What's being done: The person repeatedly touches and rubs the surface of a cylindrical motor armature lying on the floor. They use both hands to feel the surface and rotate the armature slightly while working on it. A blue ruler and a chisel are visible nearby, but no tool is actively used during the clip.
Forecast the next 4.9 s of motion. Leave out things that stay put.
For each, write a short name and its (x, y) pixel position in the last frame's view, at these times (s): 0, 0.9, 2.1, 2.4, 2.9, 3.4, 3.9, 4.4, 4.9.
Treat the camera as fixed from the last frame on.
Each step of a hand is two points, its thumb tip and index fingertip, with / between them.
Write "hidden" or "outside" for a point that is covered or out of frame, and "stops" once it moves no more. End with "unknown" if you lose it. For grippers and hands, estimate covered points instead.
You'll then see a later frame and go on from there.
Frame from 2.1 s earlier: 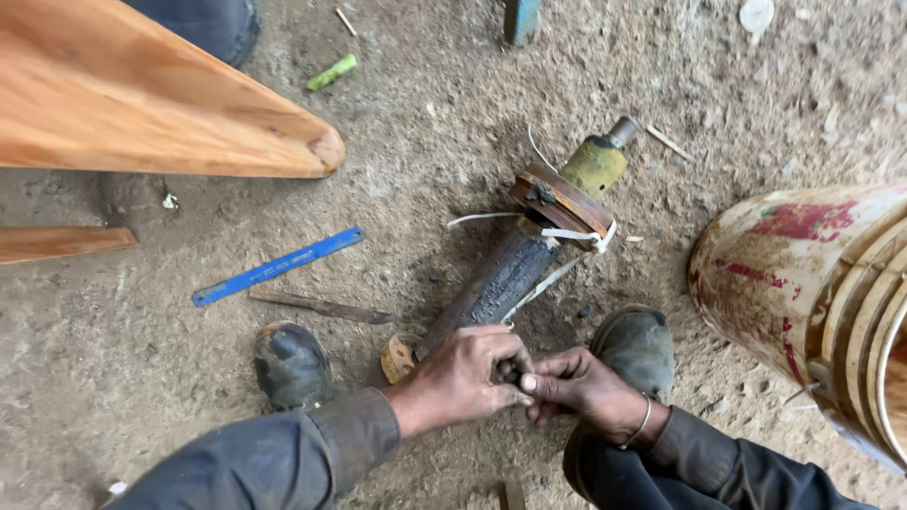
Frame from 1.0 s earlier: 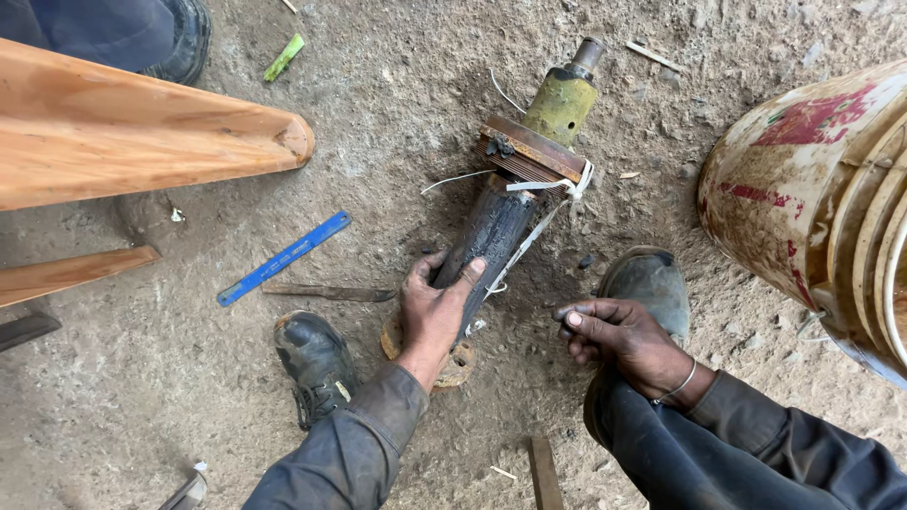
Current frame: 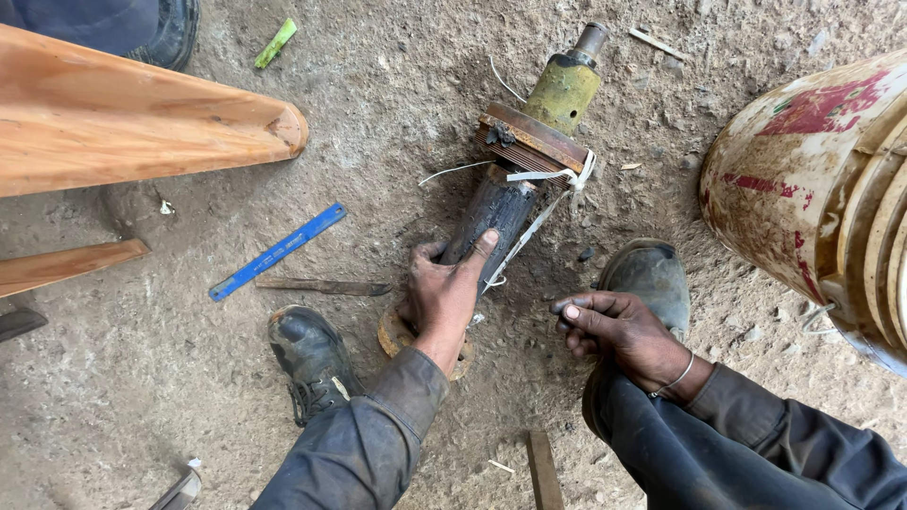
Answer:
left hand: (492, 240)/(449, 250) (481, 248)/(458, 221) (467, 179)/(460, 205) (476, 239)/(462, 212) (485, 248)/(470, 214) (482, 260)/(464, 236) (479, 269)/(463, 232) (522, 214)/(480, 194) (498, 254)/(452, 209)
right hand: (570, 307)/(553, 306) (572, 296)/(553, 302) (561, 296)/(547, 303) (558, 288)/(540, 295) stops

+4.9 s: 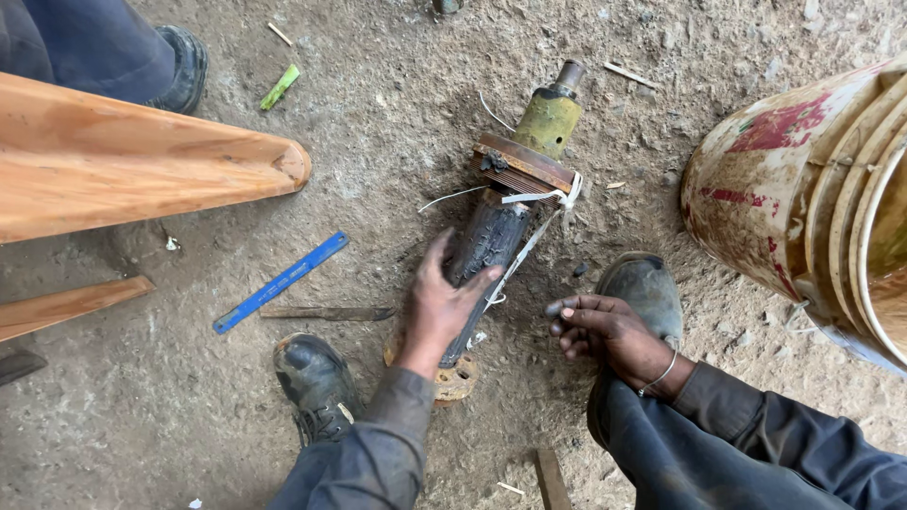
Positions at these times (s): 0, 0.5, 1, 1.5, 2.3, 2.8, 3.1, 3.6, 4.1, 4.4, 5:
small dark putty lump: (556, 323) (525, 280) (508, 263) (519, 260) (582, 308) (570, 322) (570, 322) (570, 316) (567, 314) (571, 315) (578, 309)
left hand: (497, 271)/(451, 231) (494, 261)/(453, 223) (506, 248)/(454, 201) (509, 261)/(500, 253) (588, 322)/(588, 290) (557, 290)/(530, 269) (535, 215)/(486, 195) (517, 235)/(483, 191) (510, 243)/(476, 195) (516, 238)/(479, 205) (497, 281)/(465, 202)
right hand: (555, 302)/(534, 302) (522, 273)/(506, 266) (488, 262)/(503, 243) (519, 249)/(504, 245) (581, 290)/(560, 285) (568, 313)/(554, 313) (567, 311)/(553, 311) (567, 308)/(552, 307) (565, 304)/(550, 304) (568, 302)/(554, 304) (568, 296)/(564, 310)

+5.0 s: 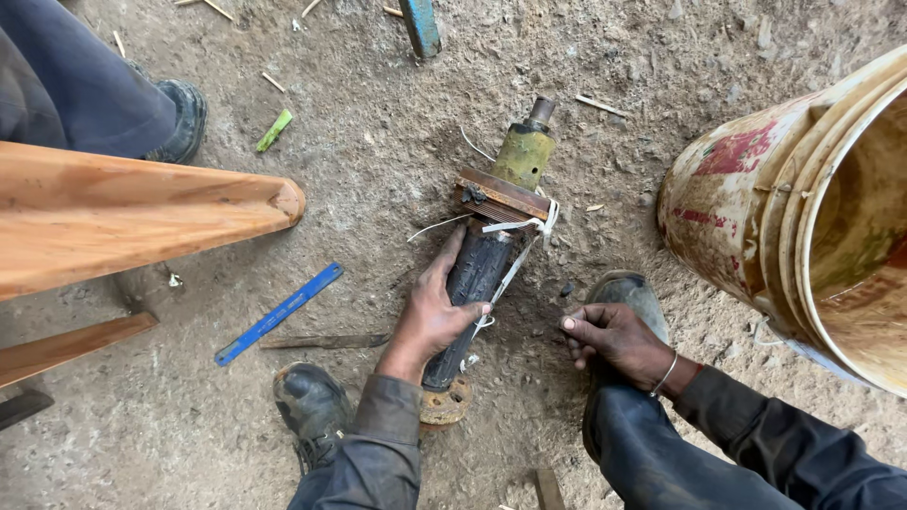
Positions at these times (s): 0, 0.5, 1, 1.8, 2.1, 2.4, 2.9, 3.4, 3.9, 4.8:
left hand: (486, 304)/(452, 230) (479, 301)/(472, 266) (485, 338)/(460, 275) (506, 309)/(457, 229) (482, 343)/(457, 271) (471, 363)/(454, 295) (491, 336)/(464, 259) (470, 369)/(447, 311) (475, 360)/(448, 297) (458, 371)/(450, 315)

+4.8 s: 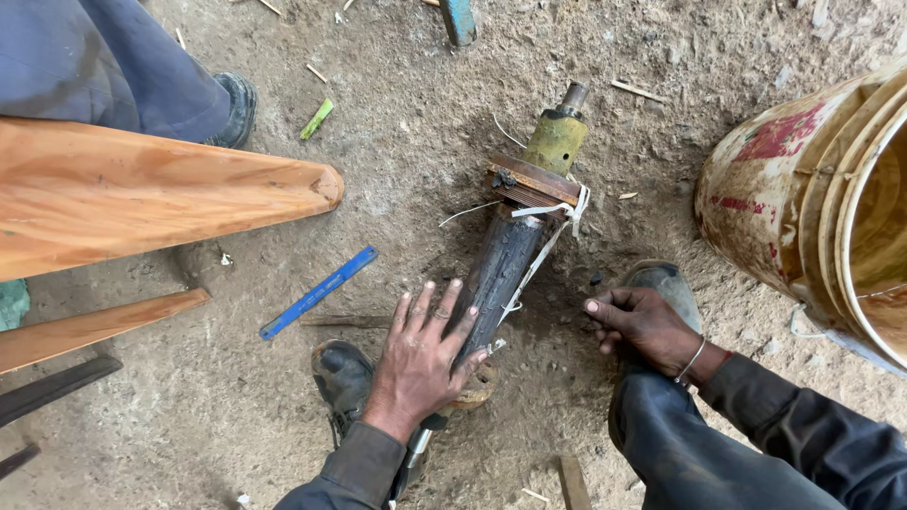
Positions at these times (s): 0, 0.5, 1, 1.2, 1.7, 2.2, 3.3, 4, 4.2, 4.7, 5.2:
left hand: (485, 353)/(479, 298) (472, 368)/(467, 318) (492, 343)/(483, 286) (492, 342)/(477, 286) (483, 367)/(473, 312) (486, 371)/(467, 310) (352, 434)/(340, 364) (422, 416)/(419, 366) (420, 415)/(417, 363) (421, 409)/(415, 359) (424, 401)/(422, 356)
right hand: (581, 299)/(581, 314) (582, 298)/(581, 312) (584, 302)/(571, 299) (582, 309)/(567, 294) (583, 303)/(570, 299) (584, 298)/(572, 300) (527, 295)/(520, 275) (508, 289)/(499, 282) (519, 279)/(514, 267) (517, 267)/(513, 260) (517, 266)/(517, 259)

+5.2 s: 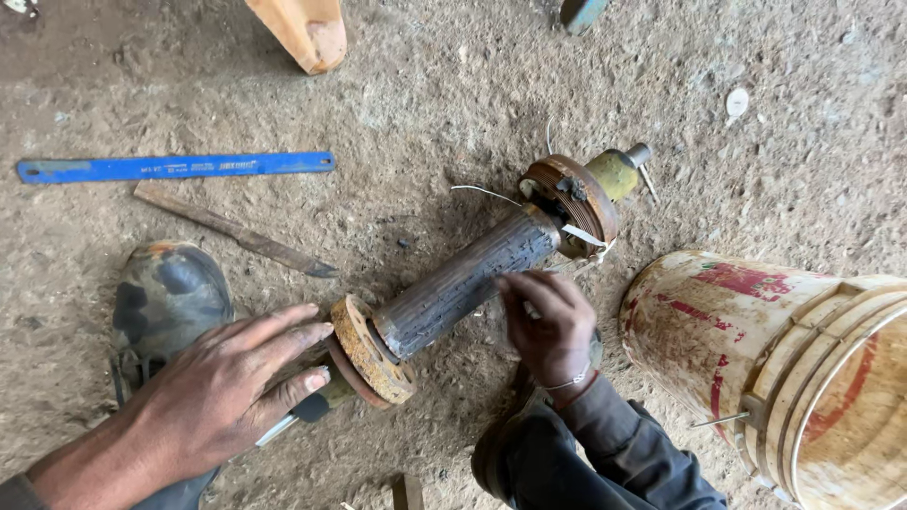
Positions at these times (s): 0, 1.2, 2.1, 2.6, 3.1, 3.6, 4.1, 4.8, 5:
cylindrical motor armature: (485, 272) (486, 272) (489, 270) (488, 271) (484, 272) (494, 252) (476, 259) stops
small dark putty lump: hidden hidden hidden hidden hidden hidden (507, 294) (492, 295) (488, 294)
left hand: (321, 380)/(325, 321) (332, 382)/(338, 325) (319, 424)/(302, 346) (331, 417)/(318, 349) (338, 397)/(337, 342) (507, 291)/(463, 249) (497, 267)/(478, 251) (474, 282)/(472, 241) (470, 285)/(467, 235)
right hand: (504, 276)/(510, 269) (523, 267)/(528, 252) (539, 253)/(541, 244) (534, 261)/(541, 245) (541, 258)/(548, 240) (522, 289)/(519, 256) (512, 300)/(508, 277) (490, 303)/(487, 290) (483, 304)/(490, 288)

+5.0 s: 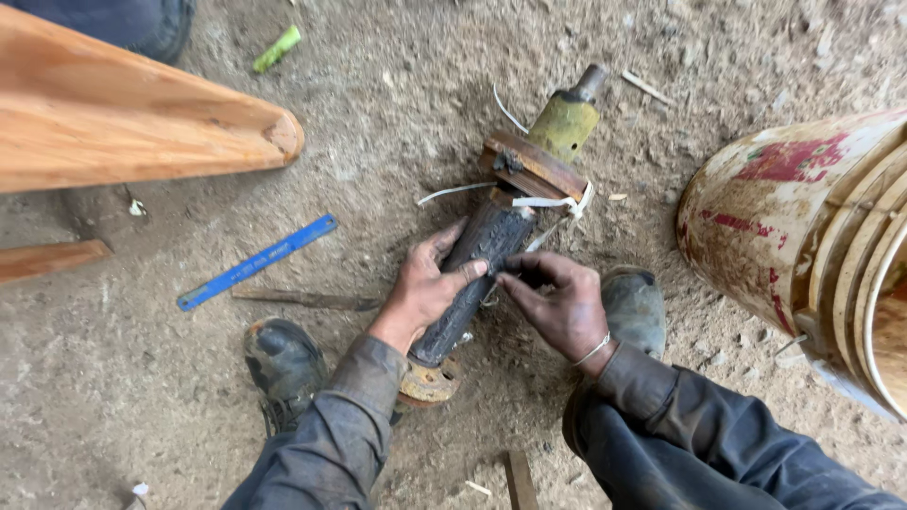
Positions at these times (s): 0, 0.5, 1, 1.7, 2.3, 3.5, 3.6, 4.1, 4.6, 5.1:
small dark putty lump: (506, 271) hidden hidden (503, 262) (498, 267) (499, 285) (491, 295) hidden hidden hidden
left hand: (486, 268)/(475, 220) (476, 277)/(481, 256) (487, 271)/(468, 253) (488, 262)/(479, 239) (470, 290)/(454, 236) (475, 276)/(451, 247) (474, 277)/(442, 247) (464, 299)/(447, 270) (451, 328)/(424, 295) (430, 359)/(398, 303)
right hand: (503, 282)/(506, 264) (491, 281)/(496, 265) (491, 262)/(512, 267) (504, 267)/(501, 256) (499, 282)/(490, 254) (499, 276)/(482, 270) (490, 285)/(473, 286) (453, 309)/(462, 319) (452, 318)/(465, 321) (454, 324)/(459, 325)

